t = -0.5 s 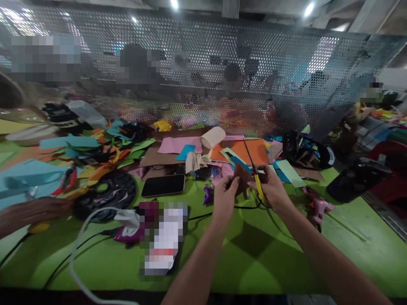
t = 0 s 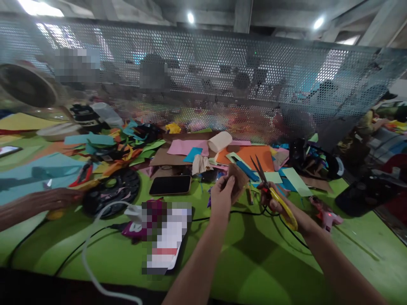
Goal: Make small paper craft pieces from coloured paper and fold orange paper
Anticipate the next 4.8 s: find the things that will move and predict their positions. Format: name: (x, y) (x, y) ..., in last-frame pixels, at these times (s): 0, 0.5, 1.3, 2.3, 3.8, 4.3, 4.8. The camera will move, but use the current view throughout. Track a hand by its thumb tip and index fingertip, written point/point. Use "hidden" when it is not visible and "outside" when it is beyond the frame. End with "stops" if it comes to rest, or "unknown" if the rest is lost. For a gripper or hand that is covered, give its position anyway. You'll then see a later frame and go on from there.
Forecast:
brown paper piece: (238, 180) (239, 181) (241, 181) (240, 181) (249, 189) (255, 189) (255, 191)
yellow-handled scissors: (270, 190) (266, 202) (265, 201) (267, 201) (272, 200) (275, 187) (280, 187)
left hand: (236, 176)/(234, 180) (238, 177)/(236, 180) (241, 177)/(238, 182) (240, 177)/(238, 182) (252, 185)/(250, 189) (255, 185)/(255, 188) (260, 190)/(260, 183)
right hand: (269, 202)/(257, 190) (262, 211)/(254, 201) (261, 211)/(255, 203) (258, 210)/(259, 203) (263, 207)/(266, 203) (262, 192)/(263, 183) (266, 193)/(269, 183)

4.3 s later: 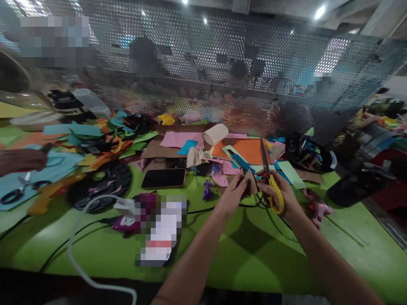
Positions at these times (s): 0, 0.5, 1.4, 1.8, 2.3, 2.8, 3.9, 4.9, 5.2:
brown paper piece: (250, 182) (251, 184) (255, 186) (250, 184) (235, 176) stops
yellow-handled scissors: (270, 180) (275, 179) (279, 180) (277, 181) (268, 194) stops
left hand: (251, 178)/(251, 181) (256, 183)/(256, 176) (260, 187)/(261, 188) (256, 185)/(256, 187) (243, 177)/(241, 179) (243, 178)/(241, 183) (246, 179)/(243, 178) (244, 182)/(241, 182) (246, 184)/(244, 184)
right hand: (257, 185)/(259, 176) (261, 186)/(265, 176) (263, 187)/(271, 174) (263, 187)/(268, 177) (262, 200)/(254, 191) (260, 201)/(255, 193) (260, 204)/(256, 197) (261, 207)/(259, 200) (263, 209)/(262, 201)

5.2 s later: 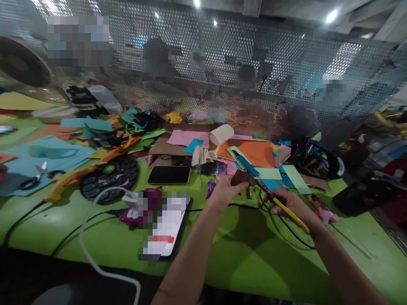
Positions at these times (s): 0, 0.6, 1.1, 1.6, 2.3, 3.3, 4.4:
brown paper piece: (240, 178) (243, 179) (243, 180) (246, 181) (254, 188) (250, 183) (246, 178)
yellow-handled scissors: (273, 199) (278, 201) (280, 201) (280, 187) (277, 185) (284, 178) (278, 170)
left hand: (251, 185)/(249, 185) (253, 182)/(247, 190) (254, 182)/(248, 190) (256, 184)/(254, 188) (259, 185)/(259, 189) (247, 174)/(255, 180) (256, 187)/(246, 167)
right hand: (267, 212)/(266, 204) (270, 215)/(269, 206) (271, 213)/(271, 205) (270, 197)/(270, 188) (261, 192)/(266, 180) (282, 179)/(278, 174) (277, 172)/(276, 168)

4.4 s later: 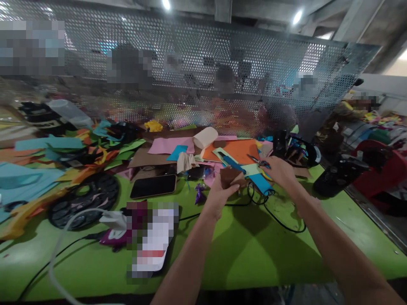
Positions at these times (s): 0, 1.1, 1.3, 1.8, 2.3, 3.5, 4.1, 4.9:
brown paper piece: (231, 178) (247, 184) (244, 185) (248, 180) (247, 181) (235, 183) (231, 181) (228, 180)
yellow-handled scissors: (262, 166) (271, 167) (271, 167) (271, 167) (271, 167) (271, 167) (262, 167) (265, 176)
left hand: (241, 186)/(231, 167) (244, 183)/(242, 180) (243, 183)/(242, 181) (241, 181)/(237, 187) (241, 181)/(235, 188) (239, 180)/(237, 178) (234, 177)/(230, 174) (231, 176)/(227, 171)
right hand: (262, 167)/(260, 164) (254, 173)/(255, 181) (248, 178)/(251, 184) (254, 173)/(255, 181) (250, 178)/(249, 181) (247, 179)/(249, 185) (269, 170)/(265, 163) (259, 178)/(255, 171)

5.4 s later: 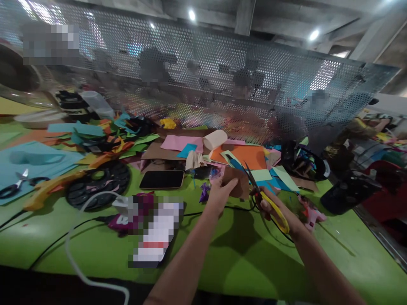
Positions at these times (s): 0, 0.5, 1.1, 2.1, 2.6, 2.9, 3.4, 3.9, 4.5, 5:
brown paper piece: (237, 182) (238, 184) (238, 184) hidden hidden (237, 185) (237, 183) (240, 183) (249, 180) (252, 182)
yellow-handled scissors: (262, 195) (262, 197) (262, 197) (263, 197) (262, 198) (262, 197) (270, 170) (275, 174) stops
right hand: (259, 201)/(252, 194) (258, 203)/(253, 197) (258, 203)/(250, 196) (256, 205)/(252, 198) (256, 206)/(252, 199) (254, 206)/(253, 200) (271, 174)/(272, 169) (256, 189)/(243, 177) (252, 187)/(254, 190) (253, 186)/(253, 191)

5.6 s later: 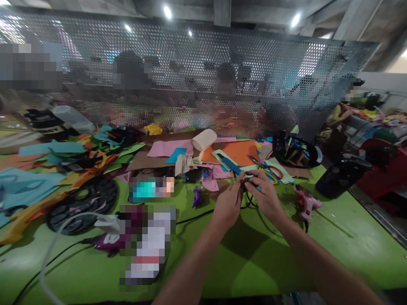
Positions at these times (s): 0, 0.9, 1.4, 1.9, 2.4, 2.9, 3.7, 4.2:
left hand: (243, 190)/(243, 173) (241, 191)/(243, 174) (238, 186)/(241, 181) (240, 187)/(242, 183) (237, 187)/(240, 184) (239, 186)/(239, 180) (239, 189)/(244, 179) (238, 186)/(243, 177)
right hand: (246, 182)/(244, 189) (246, 182)/(242, 189) (253, 176)/(251, 180) (252, 177)/(250, 181) (250, 178)/(249, 183) (254, 176)/(252, 177) (247, 182)/(246, 185) (247, 183)/(246, 186)

